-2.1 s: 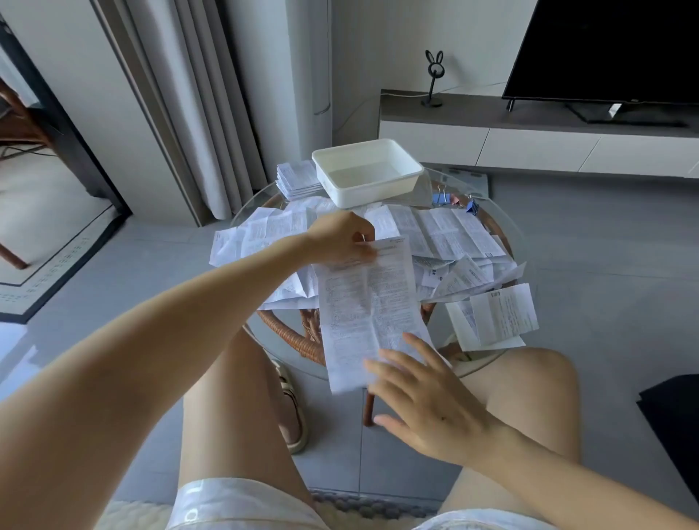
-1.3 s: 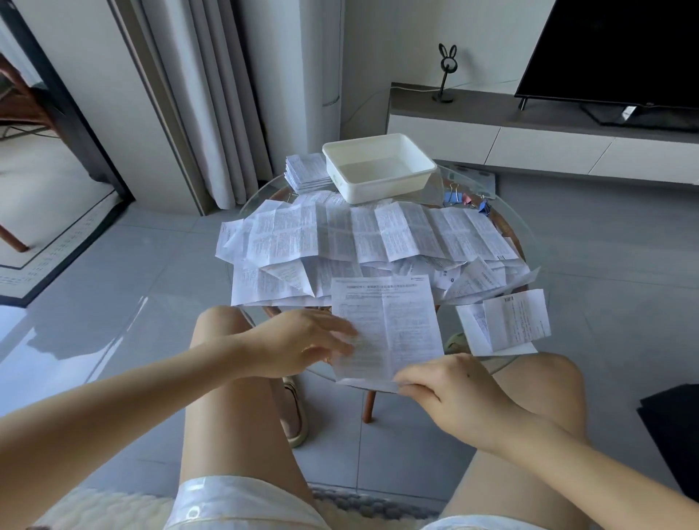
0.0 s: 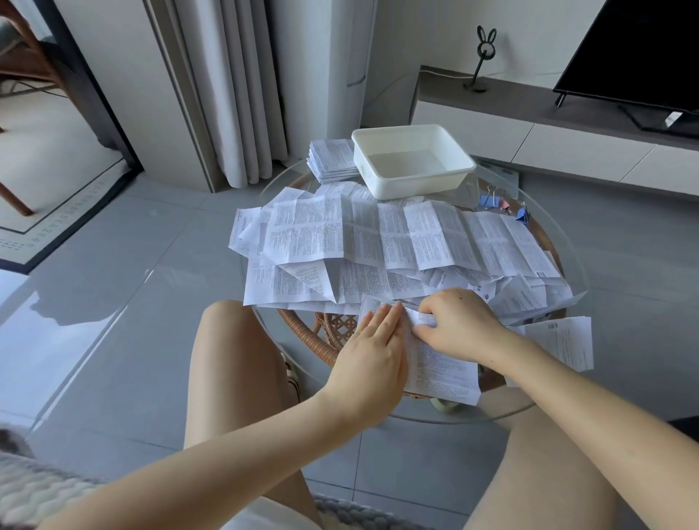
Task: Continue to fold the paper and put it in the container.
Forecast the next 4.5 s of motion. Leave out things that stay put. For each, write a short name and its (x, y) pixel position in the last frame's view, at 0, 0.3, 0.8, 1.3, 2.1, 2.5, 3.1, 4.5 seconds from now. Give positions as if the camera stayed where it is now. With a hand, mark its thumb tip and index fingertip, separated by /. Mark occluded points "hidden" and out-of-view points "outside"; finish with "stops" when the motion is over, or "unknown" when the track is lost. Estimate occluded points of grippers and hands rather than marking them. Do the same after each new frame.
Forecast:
white printed paper leaflet: (418, 353) (418, 352) (419, 351) (411, 344) (412, 348) (420, 354) (472, 348) (419, 366)
left hand: (399, 348)/(395, 321) (397, 344)/(391, 317) (398, 350)/(391, 321) (408, 368)/(392, 325) (372, 358)/(383, 330) (402, 431)/(413, 397) (415, 318)/(408, 327) (383, 360)/(363, 377)
right hand: (414, 318)/(441, 323) (412, 306)/(434, 319) (413, 306)/(434, 318) (412, 358)/(420, 338) (460, 420)/(455, 395) (475, 407)/(453, 401) (529, 325)/(551, 275) (456, 376)/(470, 405)

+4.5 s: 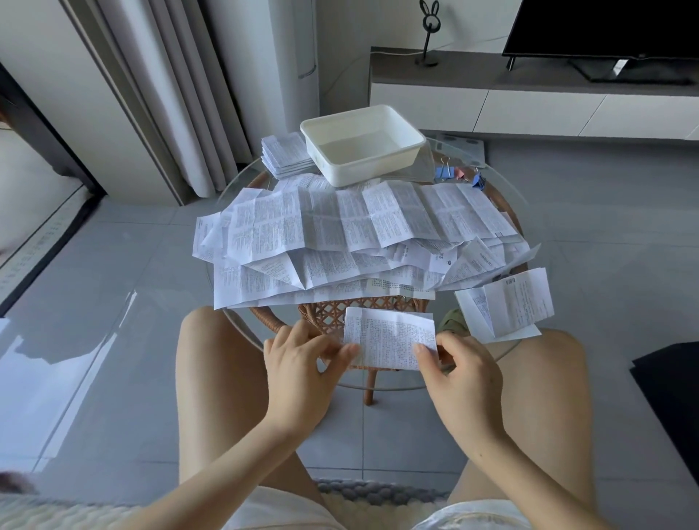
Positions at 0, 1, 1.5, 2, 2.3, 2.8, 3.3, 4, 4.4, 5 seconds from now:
white printed paper leaflet: (389, 339) (389, 337) (392, 338) (392, 338) (393, 338) (393, 338) (391, 340) (388, 346) (326, 195) (276, 137)
left hand: (353, 339)/(339, 359) (347, 327)/(338, 334) (364, 343)/(391, 339) (357, 344)/(389, 336) (371, 344)/(390, 316) (373, 346)/(392, 317) (347, 349)/(386, 333) (352, 319)/(351, 317) (287, 199)/(283, 189) (265, 152)/(259, 149)
right hand: (423, 343)/(440, 367) (425, 339)/(447, 354) (424, 338)/(448, 353) (423, 332)/(447, 348) (421, 332)/(438, 347) (415, 351)/(429, 310) (440, 360)/(420, 323) (451, 343)/(435, 343) (383, 194)/(374, 180) (324, 171)/(334, 163)

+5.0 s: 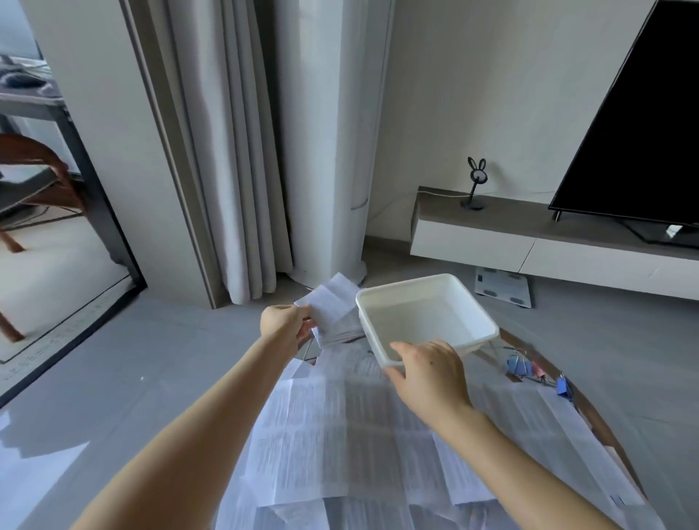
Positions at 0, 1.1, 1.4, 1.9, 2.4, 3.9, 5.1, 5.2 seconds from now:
white printed paper leaflet: (352, 437) (352, 437) (344, 465) outside outside outside outside outside
left hand: (312, 315)/(307, 316) (283, 325)/(287, 324) (270, 352)/(286, 349) outside/(314, 490) (400, 511)/(389, 471) outside outside outside
right hand: (379, 359)/(390, 347) (325, 489)/(341, 413) (373, 491)/(353, 470) outside outside outside outside outside

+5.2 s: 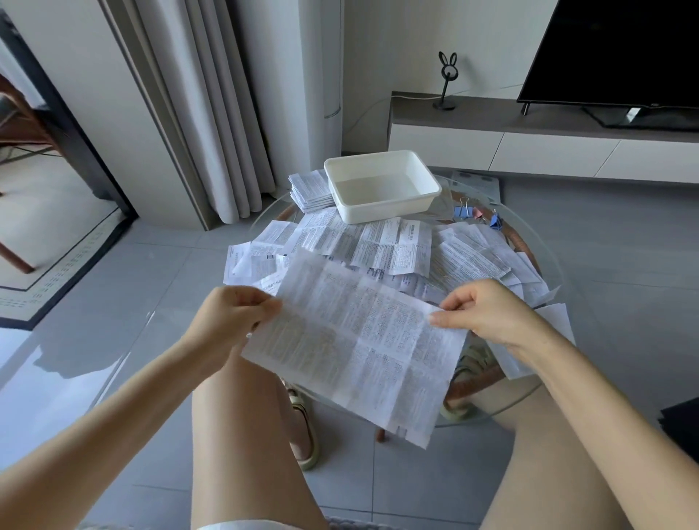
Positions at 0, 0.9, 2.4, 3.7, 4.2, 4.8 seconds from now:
white printed paper leaflet: (355, 344) (368, 365) (353, 380) (400, 363) (402, 382) (404, 383)
left hand: (282, 304)/(281, 313) (292, 341)/(297, 353) (286, 340)/(283, 351) (338, 386)/(339, 374) (324, 357)/(337, 363) (394, 375)/(383, 347)
right hand: (424, 322)/(432, 320) (416, 376)/(416, 351) (447, 423)/(418, 381) (427, 344)/(448, 342) (422, 368)/(446, 359) (421, 349)/(439, 353)

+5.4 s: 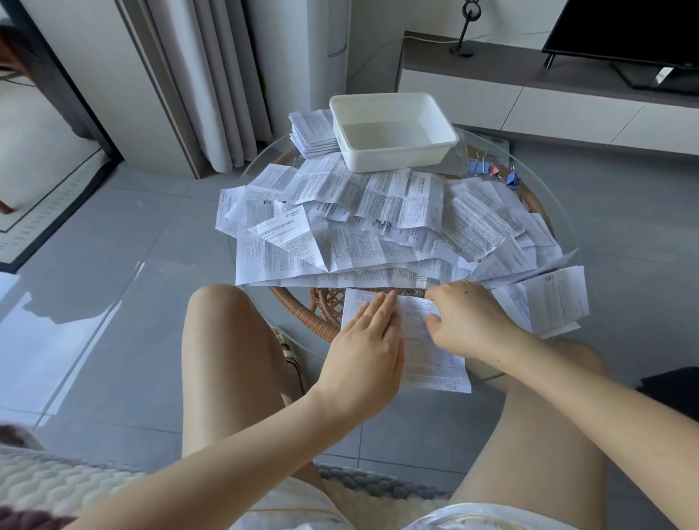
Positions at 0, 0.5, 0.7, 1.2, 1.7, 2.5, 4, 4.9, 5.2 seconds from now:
white printed paper leaflet: (406, 341) (404, 340) (403, 339) (406, 318) (404, 326) (413, 359) (414, 340) (407, 338) (405, 336)
left hand: (396, 336)/(388, 311) (398, 345)/(387, 311) (401, 347)/(385, 310) (423, 342)/(393, 289) (419, 345)/(393, 289) (392, 350)/(379, 351) (383, 358)/(366, 369) (374, 348)/(385, 342) (372, 352)/(379, 340)
right hand: (428, 307)/(441, 314) (427, 308)/(446, 314) (427, 307)/(437, 309) (434, 365)/(434, 348) (459, 380)/(453, 357) (449, 359)/(443, 356) (449, 356)/(445, 365) (436, 335)/(471, 353) (437, 332)/(469, 354)

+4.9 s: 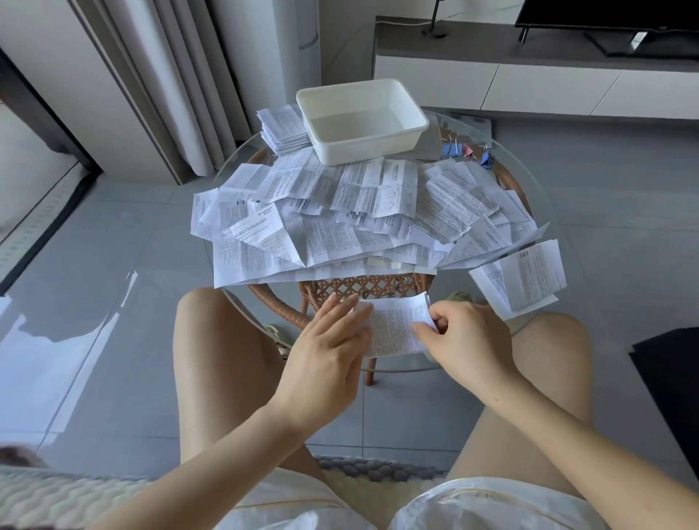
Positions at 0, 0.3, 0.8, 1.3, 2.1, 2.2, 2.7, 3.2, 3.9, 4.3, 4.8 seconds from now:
white printed paper leaflet: (390, 326) (387, 325) (389, 324) (388, 323) (384, 325) (385, 325) (399, 322) (393, 327) (391, 344) (379, 251) (242, 72)
left hand: (358, 339)/(368, 331) (356, 342)/(363, 330) (360, 336)/(370, 320) (352, 333)/(366, 319) (329, 311)/(354, 313) (346, 313)/(359, 312) (385, 332)/(389, 303) (380, 334)/(389, 301) (362, 330)/(378, 307) (345, 272)/(356, 282) (229, 108)/(225, 104)
right hand: (418, 320)/(452, 335) (419, 318)/(450, 336) (416, 311)/(450, 331) (416, 310)/(445, 330) (417, 308)/(444, 328) (417, 308)/(445, 328) (407, 320)/(432, 315) (444, 342)/(431, 303) (442, 350)/(438, 358) (450, 208)/(434, 212) (355, 152)/(351, 111)

